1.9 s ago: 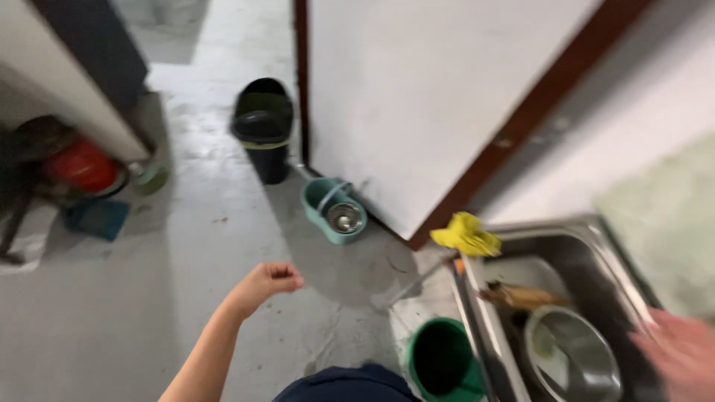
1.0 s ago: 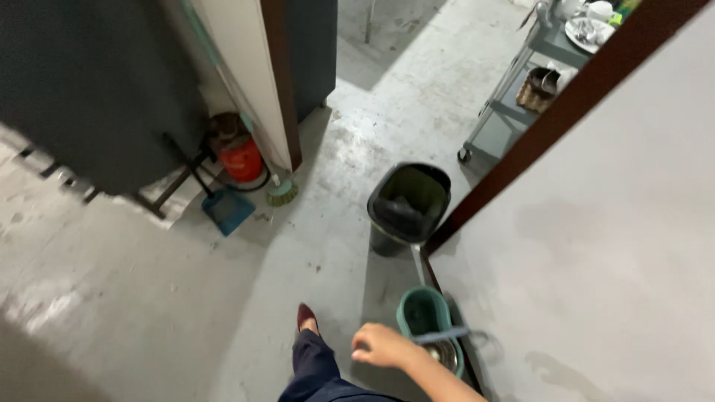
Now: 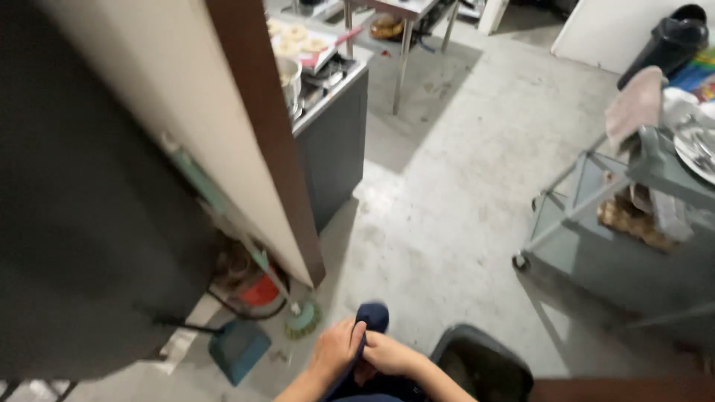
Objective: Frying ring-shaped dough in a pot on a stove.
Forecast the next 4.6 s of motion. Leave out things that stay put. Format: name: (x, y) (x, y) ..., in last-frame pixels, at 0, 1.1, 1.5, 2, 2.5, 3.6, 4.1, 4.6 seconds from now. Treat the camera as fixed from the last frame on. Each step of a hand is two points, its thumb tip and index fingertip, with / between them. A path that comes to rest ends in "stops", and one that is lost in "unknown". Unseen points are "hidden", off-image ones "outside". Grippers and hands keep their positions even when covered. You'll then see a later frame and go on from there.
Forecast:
red slotted spatula: (340, 41) (340, 41) (340, 41) (312, 29) outside outside (286, 7) (279, 19)
left hand: (360, 319)/(354, 321) (377, 167)/(374, 163) (376, 174)/(373, 179) (367, 190)/(367, 195) (389, 174)/(389, 180) (409, 185)/(410, 188) (414, 187)/(415, 191) (413, 190)/(414, 193)
right hand: (354, 341)/(343, 343) (413, 101)/(408, 108) (377, 18)/(370, 13) (343, 24)/(340, 21) outside outside outside outside/(277, 2)

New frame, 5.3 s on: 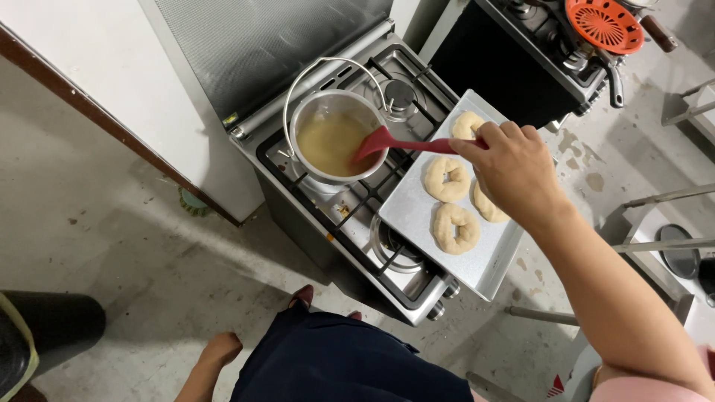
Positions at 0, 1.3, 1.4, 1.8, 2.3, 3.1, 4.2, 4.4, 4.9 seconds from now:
red slotted spatula: (411, 145) (457, 149) (465, 161) (504, 183) (470, 256) (488, 264) (470, 223) stops
left hand: (236, 343)/(235, 347) (240, 335)/(238, 335) (241, 334)/(239, 332) (243, 333)/(239, 332) (256, 333)/(251, 339) (271, 340)/(270, 346) (388, 306)/(381, 302) (433, 263)/(429, 258) (441, 216)/(438, 202)
right hand: (474, 155)/(453, 146) (511, 184)/(495, 168) (510, 190)/(497, 172) (519, 234)/(520, 211) (462, 292)/(467, 274) (465, 285)/(469, 263) (493, 250)/(495, 242) (486, 228)/(486, 219) (470, 217)/(468, 219)

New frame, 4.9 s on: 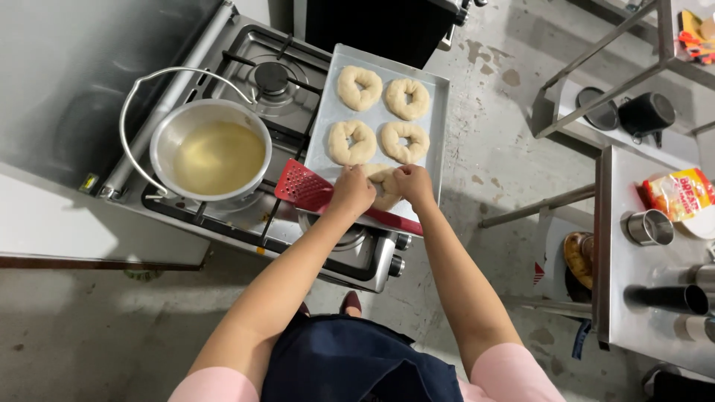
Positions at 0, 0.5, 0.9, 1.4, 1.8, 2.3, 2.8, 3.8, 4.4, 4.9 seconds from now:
red slotted spatula: (331, 200) (331, 200) (331, 200) (331, 200) (331, 200) (331, 200) (331, 200) (331, 200) (331, 200) (394, 218)
left hand: (367, 183)/(360, 170) (367, 179)/(355, 171) (372, 180)/(355, 170) (372, 176)/(365, 165) (372, 175)/(366, 168) (373, 173)/(367, 164) (370, 189)/(361, 165) (366, 191)/(364, 166) (367, 189)/(363, 169) (376, 163)/(370, 153)
right hand: (395, 171)/(396, 173) (388, 168)/(389, 170) (379, 178)/(386, 167) (388, 189)/(387, 169) (395, 178)/(391, 170) (388, 180)/(387, 169) (381, 185)/(392, 172) (385, 187)/(387, 176) (400, 200)/(411, 188) (421, 230)/(423, 219)

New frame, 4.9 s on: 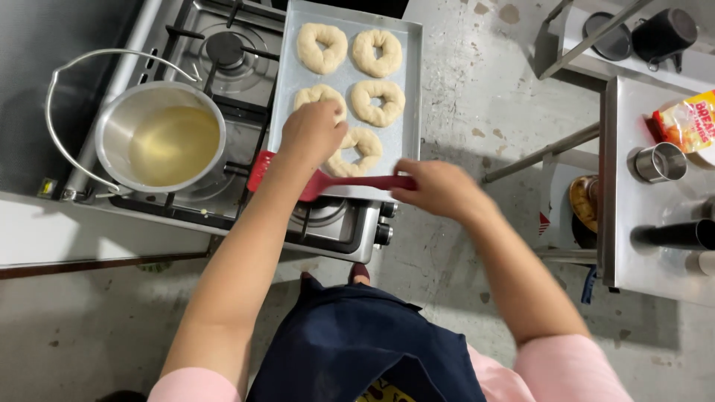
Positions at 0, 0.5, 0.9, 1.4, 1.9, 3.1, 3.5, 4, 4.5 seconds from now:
red slotted spatula: (344, 181) (446, 191) (424, 202) (448, 208) (362, 192) (334, 179) stops
raw dough ring: (355, 152) (355, 150) (356, 148) (358, 146) (353, 151) (350, 153) (353, 146) (363, 133) (241, 118)
left hand: (343, 122)/(336, 112) (353, 172)/(365, 155) (358, 164)/(362, 149) (359, 157)/(355, 139) (331, 109)/(332, 98) (337, 143)/(326, 140) (337, 134)/(337, 129) (337, 126)/(338, 117) (219, 112)/(214, 99)
right hand: (397, 190)/(400, 178) (478, 197)/(490, 189) (446, 219)/(473, 223) (468, 225)/(492, 223) (411, 206)/(411, 189) (364, 147)/(369, 139) (373, 136)/(369, 126) (389, 120)/(383, 105) (257, 96)/(249, 81)

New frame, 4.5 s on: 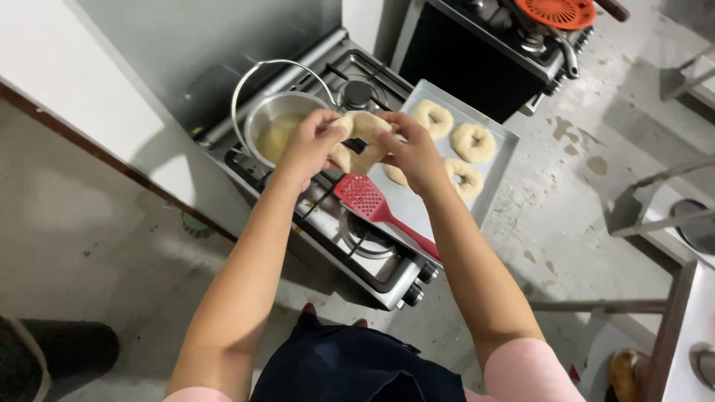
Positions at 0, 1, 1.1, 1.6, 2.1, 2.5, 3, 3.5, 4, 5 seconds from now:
raw dough ring: (357, 143) (303, 137) (303, 137) (295, 144) stops
left hand: (346, 132)/(345, 123) (292, 135)/(282, 130) (292, 133)/(283, 129) (251, 137)/(255, 121) (258, 261)/(267, 248) (264, 256)/(270, 247) (262, 260)/(264, 250) (277, 260)/(278, 248) (360, 276)/(358, 266) (343, 290)/(340, 281)
right hand: (379, 133)/(377, 121) (309, 131)/(306, 124) (308, 130)/(305, 126) (357, 133)/(353, 122) (445, 254)/(451, 230) (452, 266)/(462, 246) (444, 260)/(450, 241) (459, 258)/(464, 241) (472, 242)/(468, 229) (447, 250)/(441, 234)

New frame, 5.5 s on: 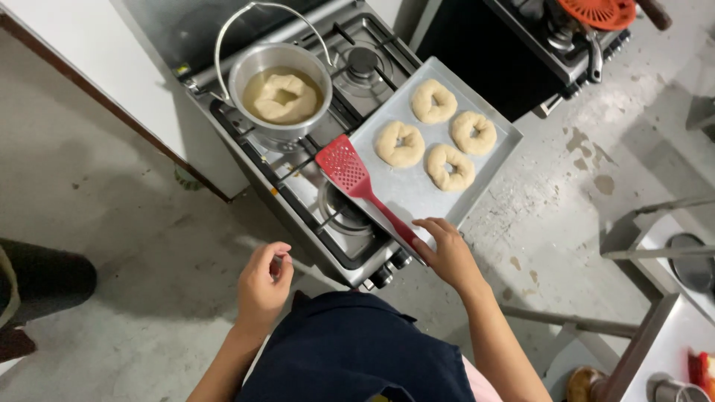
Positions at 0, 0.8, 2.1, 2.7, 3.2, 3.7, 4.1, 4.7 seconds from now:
left hand: (289, 256)/(286, 247) (264, 261)/(262, 252) (262, 262)/(258, 253) (262, 260)/(260, 251) stops

